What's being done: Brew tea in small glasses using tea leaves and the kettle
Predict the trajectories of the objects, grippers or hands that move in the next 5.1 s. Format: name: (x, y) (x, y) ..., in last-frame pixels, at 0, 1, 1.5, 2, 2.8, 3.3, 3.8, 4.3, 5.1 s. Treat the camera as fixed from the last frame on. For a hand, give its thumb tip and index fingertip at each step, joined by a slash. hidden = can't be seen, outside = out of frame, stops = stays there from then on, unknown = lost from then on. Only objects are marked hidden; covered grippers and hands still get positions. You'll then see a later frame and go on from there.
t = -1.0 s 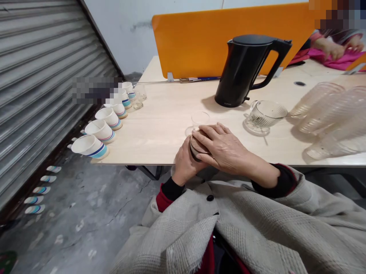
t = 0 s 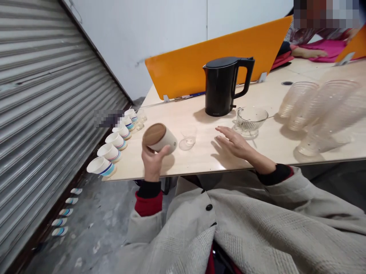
beige ceramic tea canister: (164, 142) (190, 117) stops
round wooden lid: (154, 134) (188, 109) stops
black electric kettle: (221, 87) (221, 87) (221, 87) (217, 89) (237, 122) (234, 128) stops
left hand: (171, 144)/(154, 133) (192, 121)/(189, 109) (176, 113)/(168, 101) (181, 115)/(174, 102) (227, 147)/(204, 124) (231, 150)/(221, 135) (226, 146)/(221, 137) (221, 144)/(219, 137) (219, 143)/(220, 137)
right hand: (216, 137)/(213, 129) (236, 130)/(236, 124) unknown

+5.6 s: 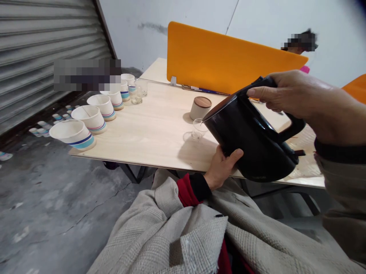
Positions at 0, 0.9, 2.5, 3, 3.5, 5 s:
black electric kettle: (250, 137) (257, 137) (237, 92) stops
small clear plastic cup: (198, 129) (198, 129) (198, 129) (198, 129) (205, 134) (201, 136)
left hand: (243, 148)/(234, 142) (255, 154)/(238, 140) (216, 156)/(217, 153) (189, 136)/(185, 126) (201, 144)/(199, 129) (194, 142)/(194, 132)
right hand: (247, 95)/(261, 100) (284, 94)/(299, 107) (283, 76)/(273, 80) (257, 101)/(258, 93) (218, 134)/(209, 126) (225, 128)/(222, 131)

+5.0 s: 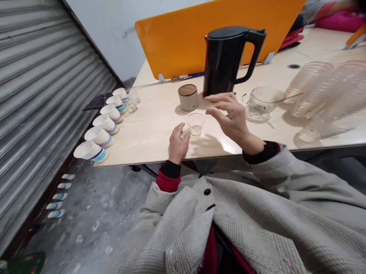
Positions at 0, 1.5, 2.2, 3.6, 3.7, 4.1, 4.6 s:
right hand: (203, 112)/(202, 115) (206, 131)/(205, 121) stops

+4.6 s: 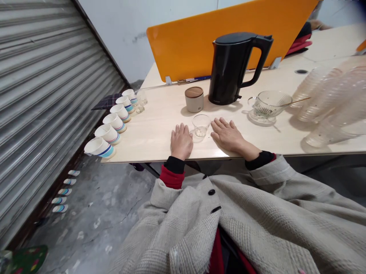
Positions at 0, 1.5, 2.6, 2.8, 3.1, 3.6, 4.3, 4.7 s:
long golden spoon: (293, 101) (287, 104) (205, 118) (205, 119) (205, 123) (205, 120) (216, 111) (279, 95)
right hand: (212, 133)/(212, 123) (295, 99)/(297, 96) (210, 110)/(210, 117) (208, 110)/(208, 117) (207, 109)/(208, 117) (208, 109)/(210, 117) (235, 94)/(232, 104) (305, 91)/(296, 92)

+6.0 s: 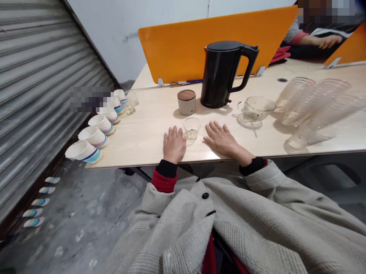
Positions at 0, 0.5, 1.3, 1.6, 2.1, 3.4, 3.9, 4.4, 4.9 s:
small clear plastic cup: (192, 129) (192, 129) (192, 129) (192, 129) (192, 129) (192, 129) (191, 130) (172, 123) (132, 115)
left hand: (184, 137)/(181, 129) (183, 137)/(181, 130) (183, 137)/(181, 130) (183, 137)/(181, 130) (182, 137)/(180, 129) (182, 137)/(180, 130) (181, 140)/(179, 134) (184, 143)/(180, 135) (188, 144)/(180, 133)
right hand: (204, 138)/(206, 126) (207, 137)/(206, 127) (206, 137)/(206, 127) (206, 137)/(206, 127) (206, 138)/(206, 127) (207, 137)/(206, 127) (190, 134)/(198, 112) (170, 125)/(175, 108) (131, 118)/(134, 104)

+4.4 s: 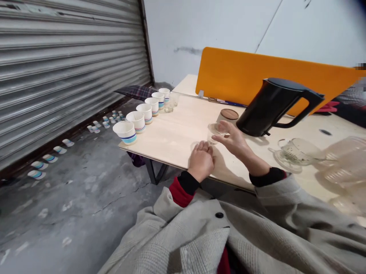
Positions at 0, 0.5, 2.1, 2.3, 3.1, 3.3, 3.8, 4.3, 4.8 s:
small clear plastic cup: (214, 134) (175, 114) (165, 111) (164, 112) (168, 109) stops
left hand: (215, 157)/(212, 148) (218, 160)/(212, 146) (211, 162)/(220, 143) (212, 162)/(221, 145) (216, 159)/(211, 148) stops
right hand: (211, 135)/(217, 121) (171, 116)/(177, 105) (163, 117)/(170, 109) (164, 117)/(170, 109) (263, 163)/(262, 159) (361, 194)/(358, 192) outside/(365, 204) outside outside

